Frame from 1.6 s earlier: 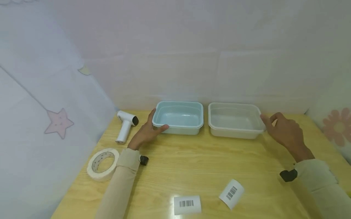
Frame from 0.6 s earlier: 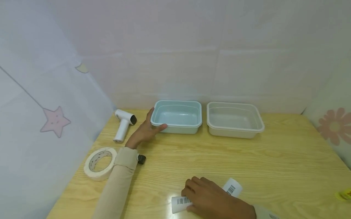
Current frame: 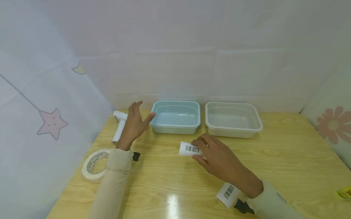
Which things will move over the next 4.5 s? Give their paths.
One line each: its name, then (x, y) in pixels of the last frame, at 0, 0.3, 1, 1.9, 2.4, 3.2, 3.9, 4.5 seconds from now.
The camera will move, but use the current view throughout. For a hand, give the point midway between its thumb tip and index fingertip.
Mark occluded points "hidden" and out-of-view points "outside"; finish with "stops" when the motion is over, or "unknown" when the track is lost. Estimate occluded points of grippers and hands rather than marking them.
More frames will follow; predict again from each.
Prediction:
white barcode label: (191, 149) (193, 139) (197, 137) (191, 139) (193, 144) (196, 137) (197, 126) (183, 119)
white label backing paper: hidden hidden hidden hidden hidden (188, 142) (183, 170) (183, 170)
left hand: (145, 108) (166, 127) (180, 140) (184, 140) (188, 143) (180, 139) (165, 150) (156, 117)
right hand: (187, 151) (191, 141) (194, 139) (189, 141) (191, 141) (195, 143) (203, 125) (187, 119)

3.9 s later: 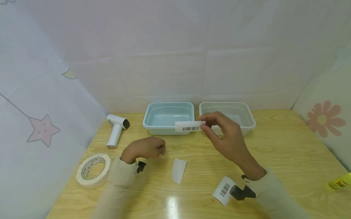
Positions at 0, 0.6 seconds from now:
white barcode label: (190, 127) (177, 120)
left hand: (160, 151) (151, 119)
right hand: (196, 125) (180, 120)

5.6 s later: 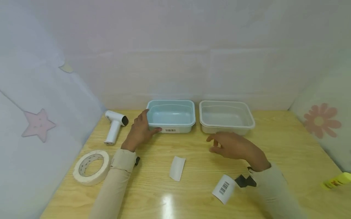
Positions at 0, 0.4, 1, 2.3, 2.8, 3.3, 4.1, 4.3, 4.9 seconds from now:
white barcode label: (224, 189) (225, 192) (224, 176) (223, 157) (218, 154) (213, 153) (225, 162) (232, 157) (239, 128)
white label backing paper: hidden hidden hidden hidden hidden hidden (193, 161) (200, 169) (188, 168)
left hand: (150, 119) (149, 120) (149, 117) (201, 152) (201, 151) (200, 150) (193, 158) (189, 161) (176, 159)
right hand: (204, 147) (215, 178) (216, 173) (213, 155) (204, 151) (205, 155) (220, 156) (224, 147) (239, 128)

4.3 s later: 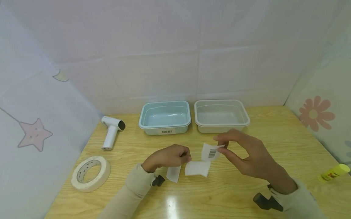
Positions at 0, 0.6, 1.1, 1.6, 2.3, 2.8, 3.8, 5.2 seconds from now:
white barcode label: (212, 152) (224, 124) (225, 126) (221, 134) (222, 133) (222, 131) stops
white label backing paper: (197, 168) (185, 169) (185, 172) stops
left hand: (185, 161) (172, 160) (177, 145) (190, 121) (197, 114) (199, 115) unknown
right hand: (215, 145) (230, 126) (228, 127) (224, 135) (223, 135) (223, 133) (224, 130) (223, 128)

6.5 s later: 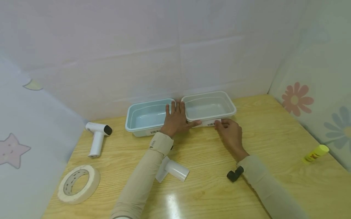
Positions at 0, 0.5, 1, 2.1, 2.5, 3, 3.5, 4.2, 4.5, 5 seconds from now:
right hand: (212, 123) (211, 123) (211, 123) (210, 124) (212, 123) (200, 126) (204, 125) (229, 120) (236, 117) (237, 115)

